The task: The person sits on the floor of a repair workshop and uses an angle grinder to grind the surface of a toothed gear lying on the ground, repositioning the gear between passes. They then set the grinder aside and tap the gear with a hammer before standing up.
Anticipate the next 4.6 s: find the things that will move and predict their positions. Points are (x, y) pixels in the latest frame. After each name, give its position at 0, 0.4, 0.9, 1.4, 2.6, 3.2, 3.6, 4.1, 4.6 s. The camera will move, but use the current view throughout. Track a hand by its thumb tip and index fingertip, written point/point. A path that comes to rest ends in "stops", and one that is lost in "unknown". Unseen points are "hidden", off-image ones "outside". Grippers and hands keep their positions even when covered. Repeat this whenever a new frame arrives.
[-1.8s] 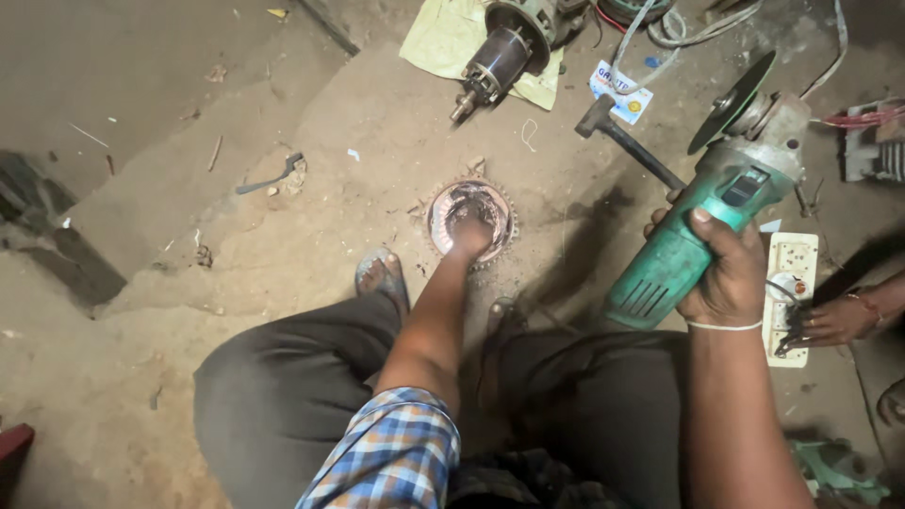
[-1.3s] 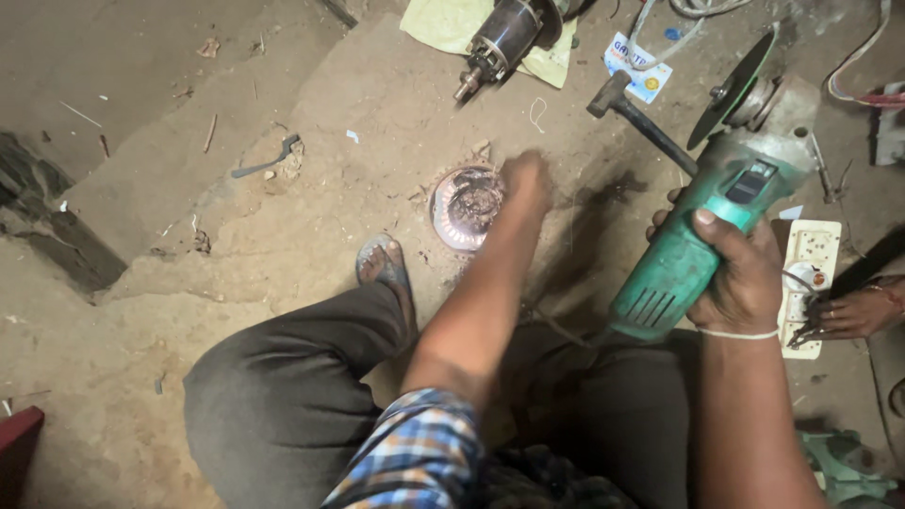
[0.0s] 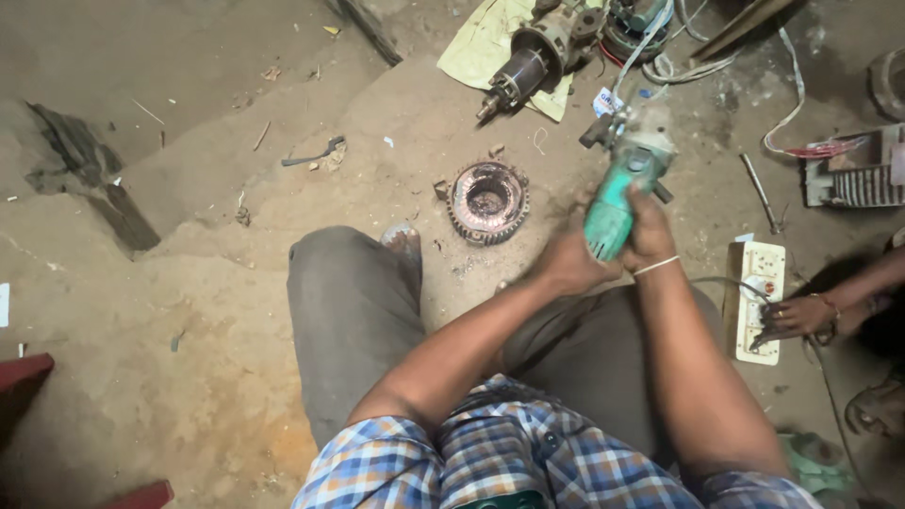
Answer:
green angle grinder: (628, 181) (513, 215) (489, 233) (488, 230) (485, 224) stops
left hand: (618, 266)/(585, 214) (525, 240)/(499, 220) (501, 258)/(481, 247) (500, 253)/(480, 246) (498, 250)/(478, 236) (501, 248)/(481, 236) (503, 245)/(488, 235) stops
right hand: (634, 186)/(601, 184) (518, 240)/(531, 219) (498, 256)/(509, 239) (499, 254)/(509, 238) (498, 245)/(505, 228) (499, 240)/(506, 216) stops

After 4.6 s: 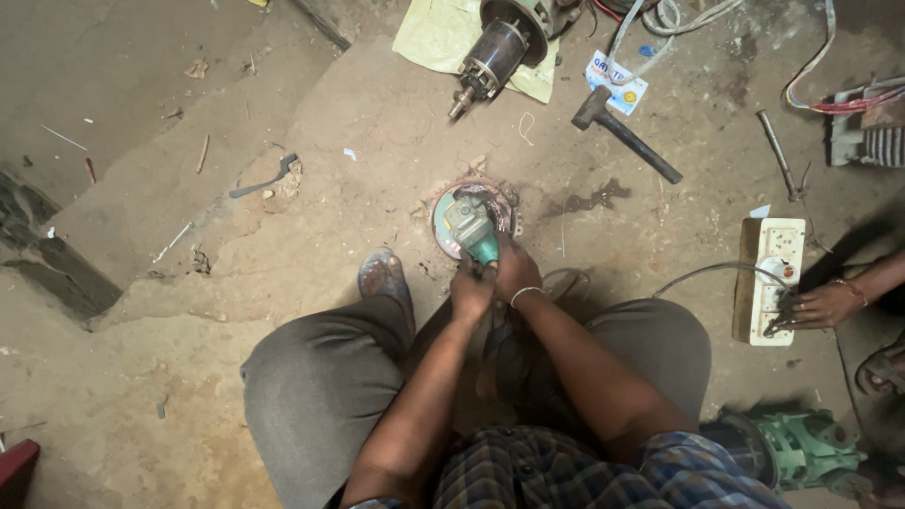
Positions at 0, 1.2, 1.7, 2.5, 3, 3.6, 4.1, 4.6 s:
green angle grinder: (475, 232) (477, 234) (477, 234) (480, 236) (485, 235) (497, 236) (491, 238) (488, 236)
right hand: (490, 260)/(494, 226) (488, 263)/(497, 232) (485, 266)/(498, 235) (481, 268)/(500, 239) (479, 261)/(504, 235) (484, 256)/(513, 231) (496, 245)/(506, 235) (516, 242)/(493, 246)

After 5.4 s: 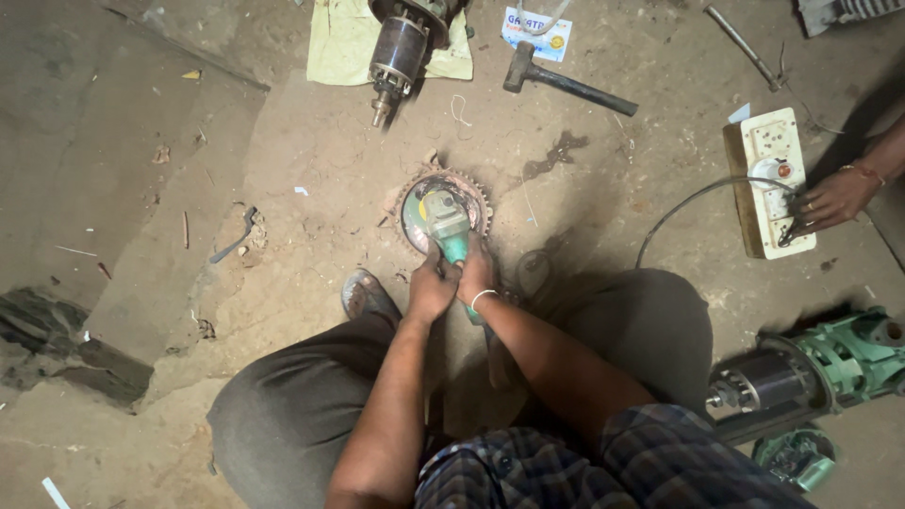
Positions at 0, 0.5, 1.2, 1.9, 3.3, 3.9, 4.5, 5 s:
left hand: (457, 266)/(432, 239) (455, 264)/(433, 240) (455, 268)/(435, 248) (453, 265)/(436, 247) (445, 267)/(429, 241) (440, 271)/(429, 247) stops
right hand: (477, 227)/(457, 232) (453, 241)/(461, 229) (457, 247)/(462, 227) (447, 255)/(465, 230) (465, 239)/(459, 235) (463, 240)/(456, 242) (449, 255)/(460, 239) (462, 240)/(459, 238)

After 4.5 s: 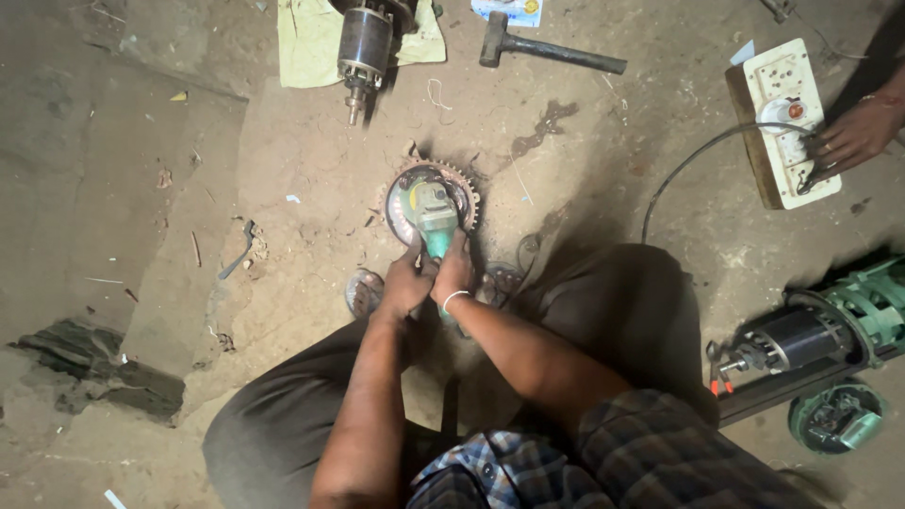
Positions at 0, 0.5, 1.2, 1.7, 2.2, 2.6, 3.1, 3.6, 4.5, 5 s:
green angle grinder: (436, 223) (435, 223) (436, 223) (438, 227) (462, 235) (568, 170) (567, 164) (549, 161) (527, 142) (591, 190)
round toothed metal gear with copper ring: (431, 202) (431, 202) (431, 202) (431, 202) (403, 216) (426, 211) (438, 228) (433, 225) (422, 233) (422, 233)
left hand: (434, 264)/(420, 239) (432, 264)/(418, 240) (430, 265)/(418, 236) (431, 268)/(420, 240) (389, 239)/(384, 221) (365, 190)/(356, 187) (390, 256)/(400, 255) (452, 192)/(431, 202) (527, 236)/(493, 170) (584, 297)/(533, 226)
right hand: (442, 247)/(452, 228) (451, 230)/(451, 228) (457, 230)/(448, 235) (462, 228)/(449, 233) (442, 243)/(467, 208) (552, 168)/(559, 152) (552, 151)/(552, 144) (533, 155)/(538, 144) (513, 152)/(527, 123) (637, 159)/(574, 169)

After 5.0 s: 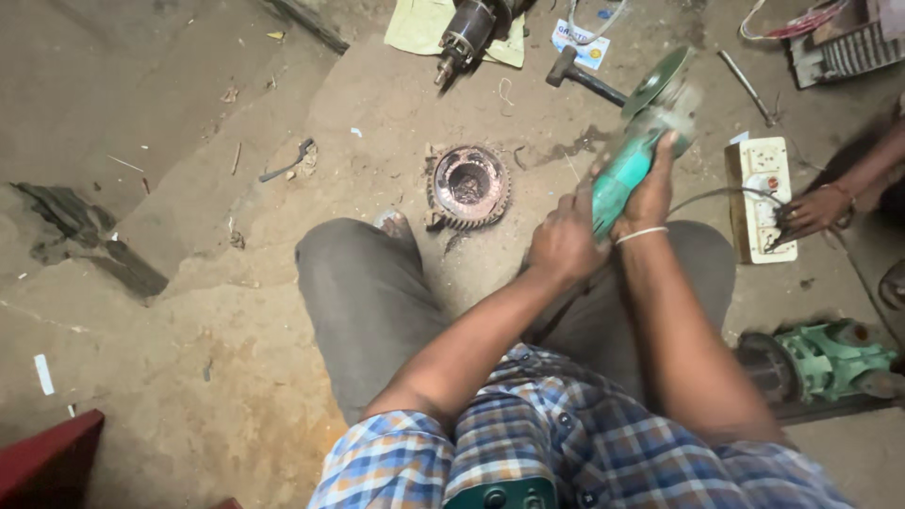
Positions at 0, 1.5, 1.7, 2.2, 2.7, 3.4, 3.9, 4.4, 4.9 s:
green angle grinder: (636, 156) (475, 213) (477, 213) stops
left hand: (607, 243)/(584, 173) (483, 236)/(471, 232) stops
right hand: (676, 137)/(623, 144) (485, 232)/(498, 211) (487, 229)/(498, 210) (488, 231)/(497, 215) (491, 219)/(496, 212) (490, 215)/(495, 219) (487, 222)/(497, 208) (486, 225)/(497, 212) (491, 217)/(497, 213)

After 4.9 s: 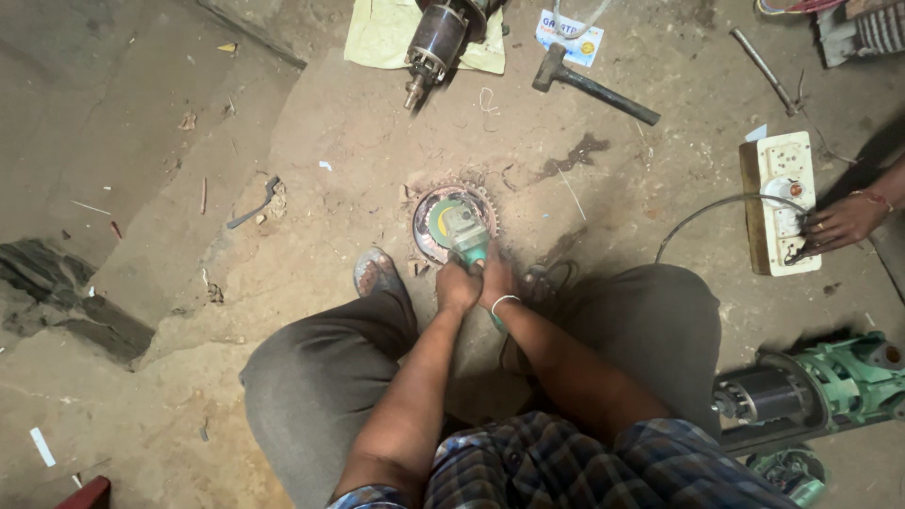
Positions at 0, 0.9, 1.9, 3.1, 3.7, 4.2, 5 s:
left hand: (478, 263)/(460, 259) (479, 261)/(464, 261) (479, 261)/(461, 254) (473, 267)/(453, 250) (472, 270)/(444, 249) (473, 269)/(445, 249) (470, 269)/(455, 254)
right hand: (480, 249)/(486, 242) (488, 238)/(484, 248) (484, 254)/(487, 233) (492, 236)/(479, 244) stops

